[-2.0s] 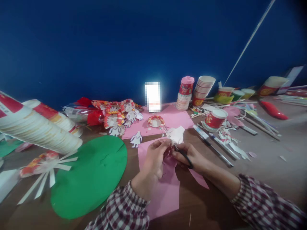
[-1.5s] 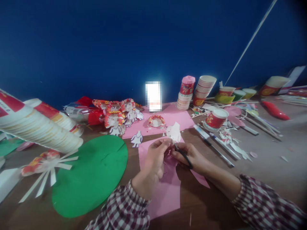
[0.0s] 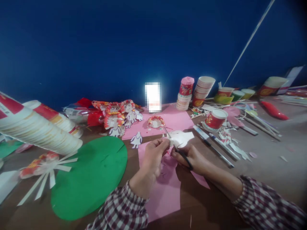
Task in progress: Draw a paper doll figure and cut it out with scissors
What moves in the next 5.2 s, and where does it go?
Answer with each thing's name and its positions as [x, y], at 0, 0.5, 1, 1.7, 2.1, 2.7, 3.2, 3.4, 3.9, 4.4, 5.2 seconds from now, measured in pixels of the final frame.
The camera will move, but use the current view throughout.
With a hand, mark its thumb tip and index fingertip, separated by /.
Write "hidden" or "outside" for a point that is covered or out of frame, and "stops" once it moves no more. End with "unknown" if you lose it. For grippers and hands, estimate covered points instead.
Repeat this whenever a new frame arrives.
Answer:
white paper doll cutout: [179, 139] [177, 143] [172, 144] [171, 142] [168, 144] [170, 146] [172, 148] [173, 148] [174, 148] stops
black-handled scissors: [178, 151] [181, 153] [186, 138] [182, 143] [177, 143] [177, 144] [180, 149] [180, 150] [181, 151] stops
left hand: [171, 140]/[171, 143] [167, 137]/[166, 140] [165, 137]/[163, 138] [169, 139]/[167, 139] [167, 137]/[165, 139] [168, 138]/[165, 142] [171, 140]/[167, 144] stops
right hand: [169, 158]/[181, 163] [171, 157]/[179, 158] [180, 140]/[178, 140] [173, 151]/[174, 145] [172, 151]/[174, 151] [172, 154]/[174, 153] [175, 156]/[171, 151] stops

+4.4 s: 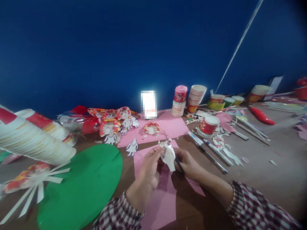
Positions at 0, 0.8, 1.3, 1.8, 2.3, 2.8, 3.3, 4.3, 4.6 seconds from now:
white paper doll cutout: [169, 156] [170, 156] [170, 155] [170, 156] [172, 155] [171, 155] [168, 156] [163, 157] [161, 156]
black-handled scissors: [176, 159] [177, 160] [177, 160] [178, 160] [179, 161] [178, 160] [176, 157] [172, 154] [172, 154]
right hand: [167, 164]/[164, 159] [167, 164]/[163, 159] [167, 164]/[164, 158] [167, 163]/[163, 157] [167, 162]/[163, 157] [168, 162]/[164, 158] [173, 164]/[165, 159] [167, 162]/[172, 164] [166, 164]/[174, 165]

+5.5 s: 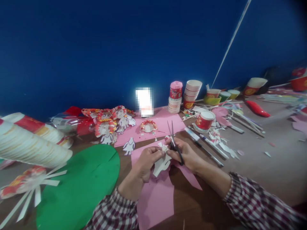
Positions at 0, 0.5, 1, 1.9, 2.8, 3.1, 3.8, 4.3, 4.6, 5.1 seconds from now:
white paper doll cutout: [162, 160] [166, 149] [162, 146] [145, 133] [150, 116] [153, 117] [162, 121] stops
black-handled scissors: [174, 144] [179, 139] [177, 141] [174, 155] [169, 143] [170, 143] [172, 142] stops
left hand: [167, 151]/[166, 155] [171, 154]/[170, 151] [164, 147]/[161, 150] [145, 137]/[145, 139] [150, 118]/[150, 118] [154, 119]/[153, 120] [164, 123]/[162, 123] [165, 125]/[164, 125] stops
right hand: [166, 153]/[167, 145] [172, 146]/[173, 138] [169, 148]/[170, 140] [167, 167]/[164, 151] [167, 150]/[166, 149] unknown

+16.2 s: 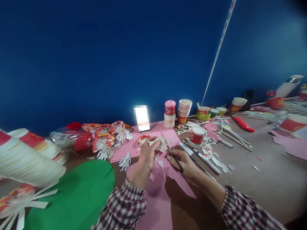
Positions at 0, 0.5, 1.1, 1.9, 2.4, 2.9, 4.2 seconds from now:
left hand: [161, 140]/[156, 137] [162, 141]/[157, 138] [164, 142]/[160, 137] [167, 144]/[167, 141] [168, 144]/[168, 142] [165, 143]/[164, 141] [164, 144]/[164, 142]

